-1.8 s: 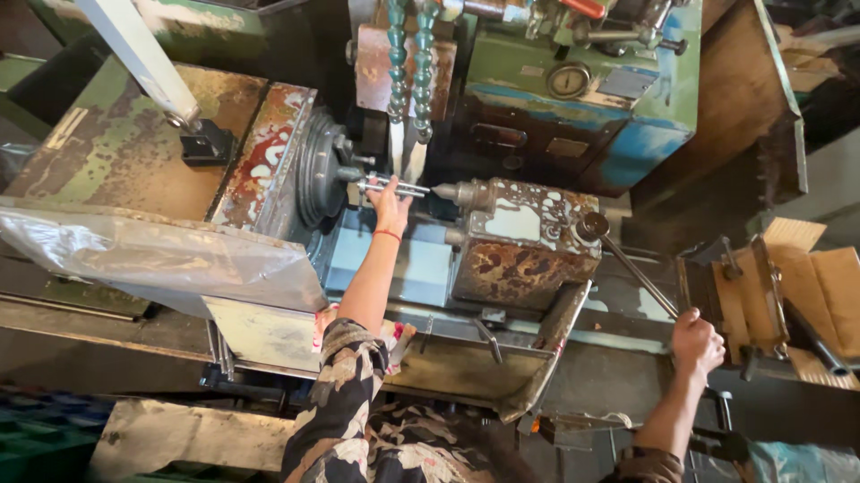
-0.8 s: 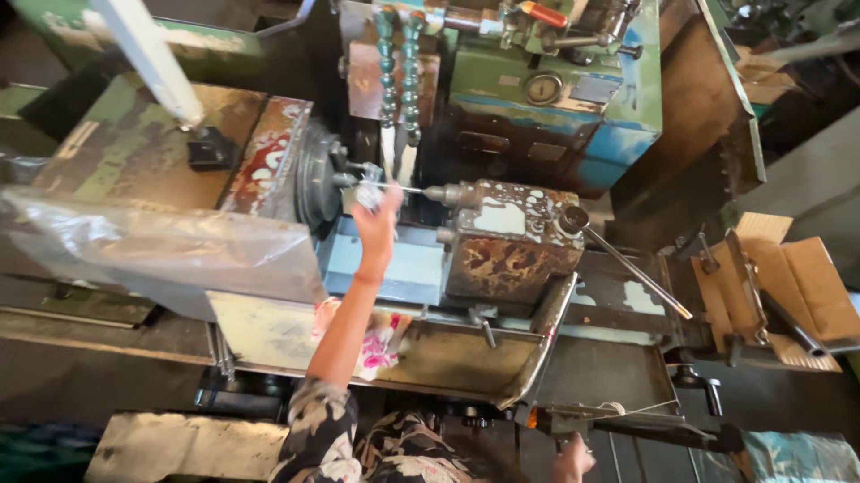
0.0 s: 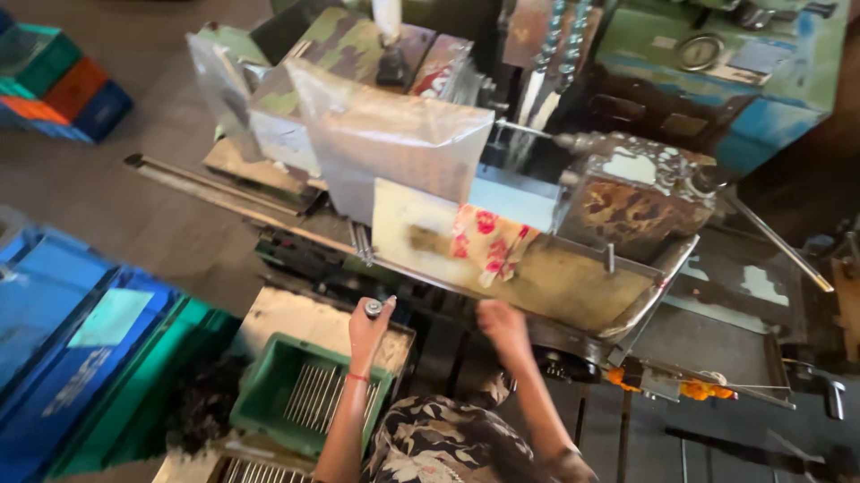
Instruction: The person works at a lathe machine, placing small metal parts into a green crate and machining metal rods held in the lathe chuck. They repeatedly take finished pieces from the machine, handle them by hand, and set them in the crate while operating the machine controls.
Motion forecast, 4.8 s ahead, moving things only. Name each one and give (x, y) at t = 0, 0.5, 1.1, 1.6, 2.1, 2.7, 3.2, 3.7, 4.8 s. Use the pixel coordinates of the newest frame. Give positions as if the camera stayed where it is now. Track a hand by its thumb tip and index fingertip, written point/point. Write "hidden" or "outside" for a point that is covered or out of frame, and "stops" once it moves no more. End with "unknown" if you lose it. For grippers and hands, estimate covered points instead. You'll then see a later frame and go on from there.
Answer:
steel rod: (372, 310) (327, 357) (329, 370) hidden hidden hidden hidden hidden hidden
ring-shaped lathe dog: (375, 307) (328, 354) (360, 360) (373, 329) (486, 385) (449, 386) (457, 390) (444, 391) (446, 393)
left hand: (392, 298)/(379, 311) (340, 333)/(340, 355) (341, 346)/(349, 356) (389, 369)/(371, 374) (339, 424)/(341, 416) (348, 474)/outside (359, 474)/outside (355, 475)/(361, 481) outside
right hand: (485, 307)/(479, 309) (365, 331)/(365, 345) (356, 357)/(355, 350) (401, 335)/(398, 330) (509, 390)/(508, 383) (471, 392)/(470, 385) (478, 397)/(478, 389) (464, 397)/(464, 389) (465, 399)/(466, 391)

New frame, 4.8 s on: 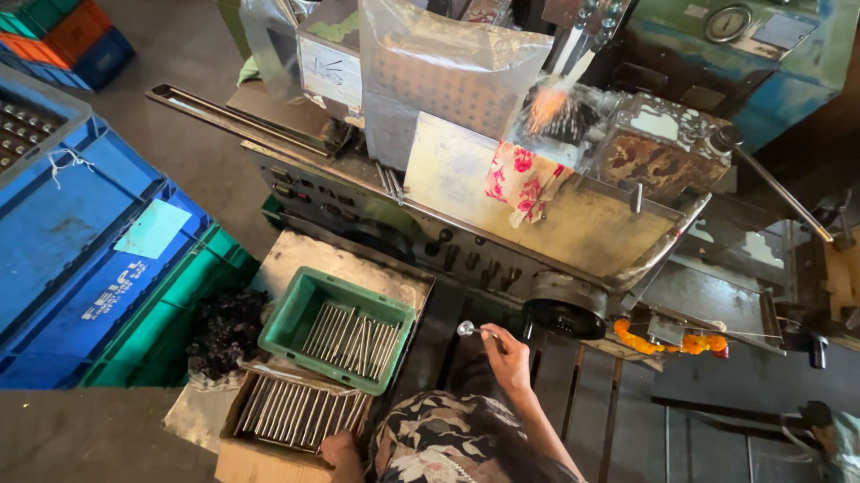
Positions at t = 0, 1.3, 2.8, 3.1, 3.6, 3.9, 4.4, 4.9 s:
steel rod: hidden (423, 296) (444, 331) (467, 299) (475, 316) (474, 304) (505, 280) (561, 229)
ring-shaped lathe dog: (466, 329) (459, 293) (466, 289) (471, 295) (492, 277) (497, 260) (523, 238) (580, 189)
small metal wrench: hidden hidden hidden hidden (530, 305) (525, 284) (556, 265) (613, 217)
left hand: (345, 421)/(338, 438) (428, 283)/(433, 291) (483, 294)/(474, 297) (496, 295)/(487, 294) (514, 283)/(506, 284) (512, 266)/(507, 267) (541, 244)/(537, 241) (602, 199)/(593, 197)
right hand: (484, 334)/(485, 328) (482, 301)/(481, 293) (494, 313)/(498, 308) (503, 311)/(504, 302) (524, 304)/(517, 308) (518, 287)/(516, 296) (549, 271)/(546, 289) (609, 225)/(604, 238)

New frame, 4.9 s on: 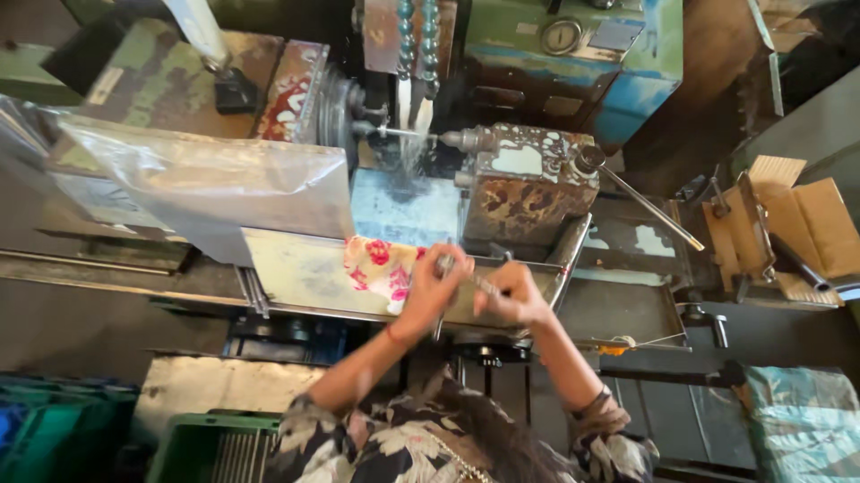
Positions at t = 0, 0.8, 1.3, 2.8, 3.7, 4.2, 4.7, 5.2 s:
steel rod: hidden (409, 144) (406, 156) (396, 138) (274, 386) (247, 444) (246, 467) (252, 436)
steel rod: (441, 306) (413, 174) (423, 168) (411, 137) hidden hidden hidden hidden
ring-shaped lathe dog: (445, 264) (398, 151) (397, 145) (359, 121) hidden hidden hidden hidden
ring-shaped lathe dog: hidden (380, 139) (377, 148) (364, 127) (274, 382) (244, 446) (241, 471) (246, 439)
left hand: (470, 269)/(462, 266) (408, 137)/(401, 133) (408, 134)/(394, 135) (378, 111)/(380, 126) (292, 374)/(269, 382) (260, 418)/(268, 440) (241, 436)/(254, 459) (258, 420)/(266, 426)
right hand: (483, 299)/(485, 308) (679, 230)/(680, 248) (697, 221)/(695, 236) (648, 336)/(640, 350) (467, 346)/(462, 336) (280, 418)/(284, 429) (268, 433)/(265, 439) (270, 424)/(268, 413)

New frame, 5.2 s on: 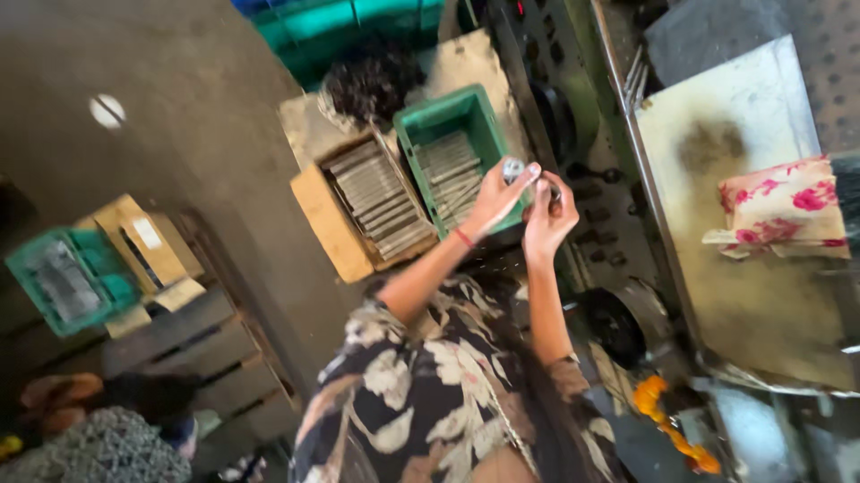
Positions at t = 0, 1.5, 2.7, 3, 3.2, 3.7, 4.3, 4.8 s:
steel rod: hidden hidden (562, 259) (587, 238) (565, 260) (550, 259) (570, 269) (566, 277)
ring-shaped lathe dog: (515, 169) (573, 277) (608, 240) (591, 234) (570, 259) (596, 235) (620, 252) (621, 259)
small metal wrench: hidden hidden hidden hidden hidden (604, 275) (621, 306) (627, 304)
left hand: (535, 170)/(524, 179) (415, 246)/(405, 247) (596, 253)/(618, 232) (605, 257)/(614, 236) (570, 275)/(582, 256) (607, 257)/(603, 252) (627, 274)/(624, 268) (633, 277)/(620, 269)
right hand: (540, 184)/(544, 175) (593, 299)/(594, 293) (621, 274)/(624, 265) (615, 267)/(602, 258) (594, 265)/(576, 276) (603, 272)/(611, 268) (613, 300)/(600, 297) (619, 302)/(591, 306)

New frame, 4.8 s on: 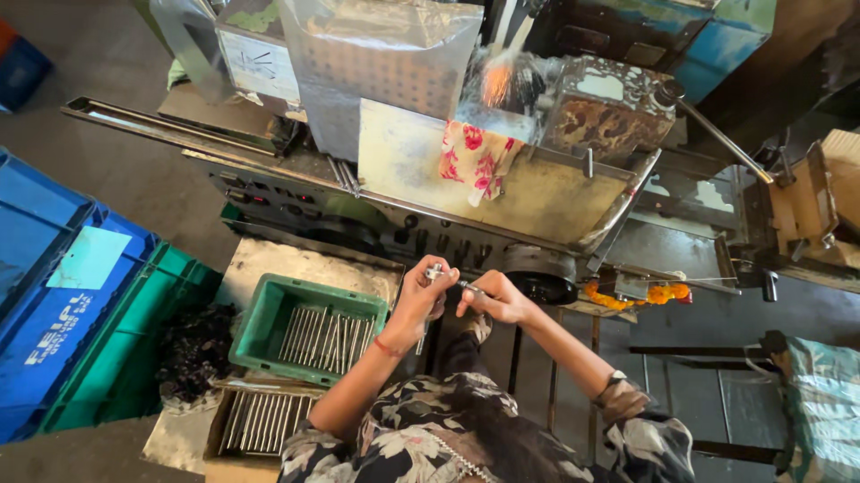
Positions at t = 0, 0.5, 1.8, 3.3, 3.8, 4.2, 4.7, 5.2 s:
tailstock lever: (724, 141) (724, 141) (724, 141) (706, 157) (709, 150) (712, 143) (714, 134) (715, 131)
steel rod: hidden hidden hidden (493, 76) (495, 89) (512, 85) (491, 89) (489, 83)
steel rod: (425, 319) (400, 309) (413, 282) (493, 112) (497, 111) (513, 84) (493, 87) (490, 81)
ring-shaped lathe dog: hidden hidden hidden (468, 69) (472, 71) (487, 61) (467, 73) (464, 71)
ring-shaped lathe dog: (435, 272) (399, 265) (415, 247) (476, 83) (484, 84) (492, 63) (471, 73) (468, 71)
small metal wrench: (473, 288) hidden (327, 363) hidden hidden hidden hidden hidden
left hand: (453, 273)/(443, 277) (404, 260)/(400, 267) (431, 244)/(423, 245) (495, 68)/(487, 66) (496, 70)/(485, 69) (515, 61)/(495, 61) (496, 67)/(471, 67) (492, 65)/(467, 63)
right hand: (466, 294)/(463, 313) (404, 316)/(403, 318) (340, 396)/(343, 377) (750, 176)/(744, 198) (757, 178)/(751, 197) (764, 176)/(760, 190) (771, 172)/(758, 193) (760, 178)/(755, 196)

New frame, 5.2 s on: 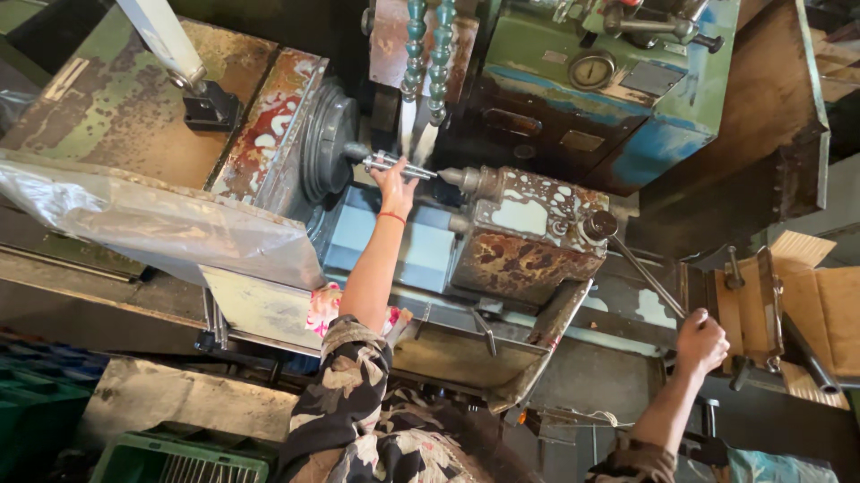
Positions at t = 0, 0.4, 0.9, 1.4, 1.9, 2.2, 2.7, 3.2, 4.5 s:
tailstock lever: (648, 276) (653, 283) (635, 298) stops
steel rod: (404, 172) (404, 171) (386, 232) (230, 388) (195, 448) (169, 482) outside hidden hidden
ring-shaped lathe dog: (372, 162) (372, 160) (388, 221) (230, 386) (193, 450) (168, 481) (202, 479) (190, 467) outside
left hand: (406, 154)/(380, 148) (403, 145)/(386, 147) (409, 235)/(397, 243) (252, 375)/(240, 387) (210, 426)/(215, 440) (185, 448)/(186, 475) (179, 462)/outside (236, 456)/(242, 458) outside
right hand: (703, 303)/(698, 317) (705, 314)/(703, 329) (570, 409)/(560, 416) (519, 393)/(511, 397) (226, 425)/(229, 439) (214, 444)/(223, 453) (196, 473)/(196, 464) (233, 456)/(235, 444) (341, 479)/(344, 468)

